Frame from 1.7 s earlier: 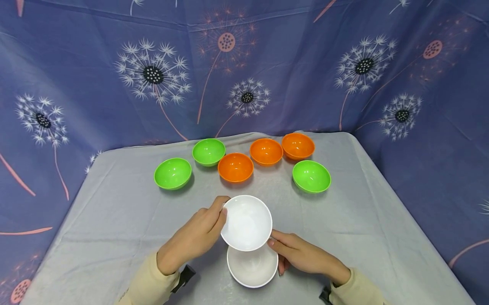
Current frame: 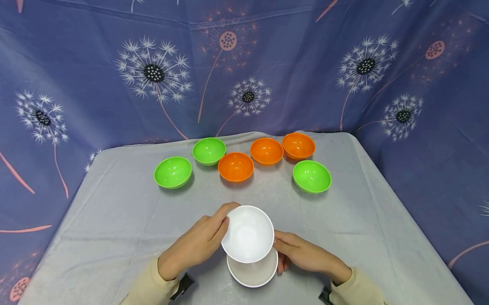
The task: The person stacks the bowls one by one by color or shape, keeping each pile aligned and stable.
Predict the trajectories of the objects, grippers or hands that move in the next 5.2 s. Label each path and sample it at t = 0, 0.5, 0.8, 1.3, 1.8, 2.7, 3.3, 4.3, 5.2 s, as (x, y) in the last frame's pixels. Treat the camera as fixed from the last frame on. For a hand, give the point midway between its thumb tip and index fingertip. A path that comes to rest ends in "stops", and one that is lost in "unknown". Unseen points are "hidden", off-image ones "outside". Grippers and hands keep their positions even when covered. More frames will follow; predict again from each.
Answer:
white bowl: (248, 234) (250, 242) (250, 243) (251, 245) (251, 248) (252, 252) (252, 253) stops
left hand: (240, 216) (243, 223) (244, 223) (245, 225) (246, 228) (247, 232) (247, 232) (247, 235) (246, 237)

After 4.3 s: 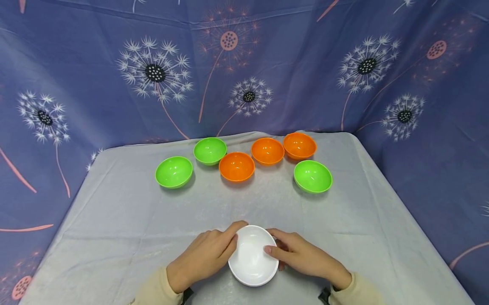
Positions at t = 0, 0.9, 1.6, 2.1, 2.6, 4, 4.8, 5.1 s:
left hand: (248, 235) (246, 237) (246, 238) (250, 242) (251, 258) stops
right hand: (266, 246) (267, 240) (267, 241) (288, 214) (334, 163) (344, 161) (332, 170) (329, 170)

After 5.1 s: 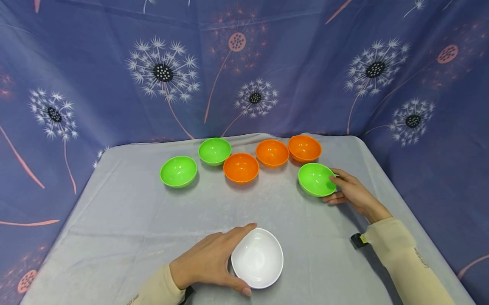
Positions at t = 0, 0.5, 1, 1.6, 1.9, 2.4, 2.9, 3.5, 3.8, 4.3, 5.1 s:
green bowl: (317, 180) (317, 180) (318, 180) (319, 182) (320, 184) (321, 188) (321, 190) (318, 193) (317, 195) (313, 201) (308, 209)
right hand: (335, 173) (334, 173) (335, 174) (336, 176) (337, 178) (336, 179) (333, 180) (328, 182) (326, 186) (322, 191) (317, 197)

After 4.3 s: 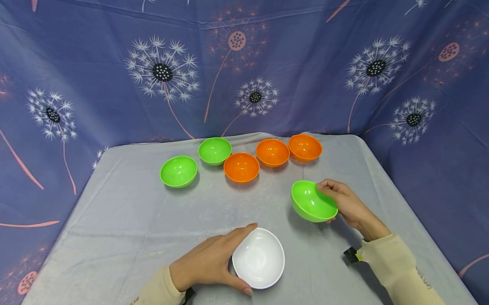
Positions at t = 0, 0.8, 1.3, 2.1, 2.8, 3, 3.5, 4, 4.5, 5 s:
green bowl: (314, 201) (309, 210) (308, 213) (305, 212) (303, 211) (302, 211) (299, 215) (299, 218) (297, 219) (293, 222)
right hand: (323, 191) (318, 196) (318, 199) (317, 198) (316, 199) (317, 200) (315, 203) (313, 205) (312, 206) (307, 208)

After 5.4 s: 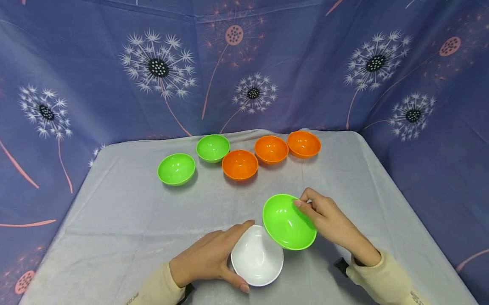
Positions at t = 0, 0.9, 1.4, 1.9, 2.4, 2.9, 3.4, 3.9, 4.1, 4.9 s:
green bowl: (290, 222) (285, 229) (280, 234) (277, 239) (275, 241) (273, 242) (270, 245) (267, 247) (266, 248) (262, 252)
right hand: (304, 207) (298, 214) (293, 219) (289, 222) (286, 224) (284, 225) (282, 228) (279, 229) unknown

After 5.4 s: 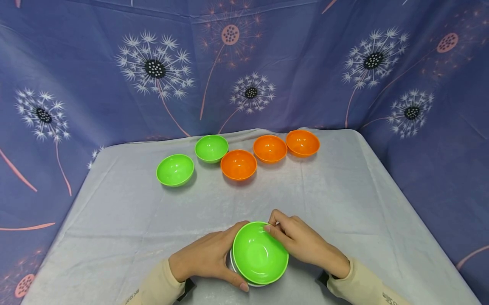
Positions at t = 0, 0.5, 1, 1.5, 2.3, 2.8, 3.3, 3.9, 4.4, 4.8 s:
right hand: (272, 234) (272, 233) (272, 234) (271, 234) (270, 234) (270, 234) (270, 234) (269, 240) (269, 259) (269, 260)

